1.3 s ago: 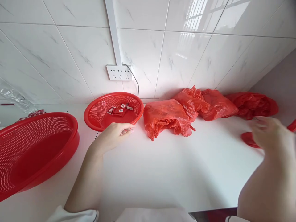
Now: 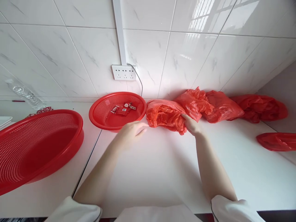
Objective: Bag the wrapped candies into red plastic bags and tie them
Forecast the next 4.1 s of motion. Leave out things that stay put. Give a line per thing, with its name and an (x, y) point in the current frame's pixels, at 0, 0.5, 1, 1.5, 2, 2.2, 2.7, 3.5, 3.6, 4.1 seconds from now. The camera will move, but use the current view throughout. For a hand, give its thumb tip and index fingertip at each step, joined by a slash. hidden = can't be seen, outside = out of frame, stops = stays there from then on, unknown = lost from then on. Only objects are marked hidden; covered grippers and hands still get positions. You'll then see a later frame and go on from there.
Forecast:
empty red plastic bag: hidden (178, 129) (181, 153) (163, 158) (143, 150) (142, 149) (136, 152) (141, 156) (140, 154) (134, 153)
left hand: (147, 131)/(152, 129) (176, 123)/(177, 122) unknown
right hand: (182, 114)/(178, 121) (188, 132)/(184, 135) (208, 137)/(207, 141) (177, 148)/(183, 153) (163, 147)/(166, 143) (151, 146)/(150, 147) (149, 150)/(155, 154) (151, 164)/(141, 141) (148, 159)/(141, 139) (136, 134)/(133, 135)

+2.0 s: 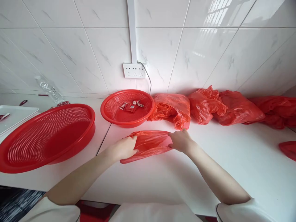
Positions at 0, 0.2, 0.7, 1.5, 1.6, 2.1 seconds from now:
empty red plastic bag: (149, 144) (148, 143) (142, 146) (147, 150) (146, 148) (140, 145)
left hand: (137, 151)/(136, 139) (142, 148)/(139, 140) (133, 143)/(132, 143) (141, 160)/(145, 136) (143, 142)/(144, 133) (125, 124)/(127, 125)
right hand: (169, 143)/(172, 141) (157, 141)/(155, 143) (155, 146)/(160, 149) (156, 159)/(147, 137) (153, 154)/(147, 135) (143, 127)/(140, 128)

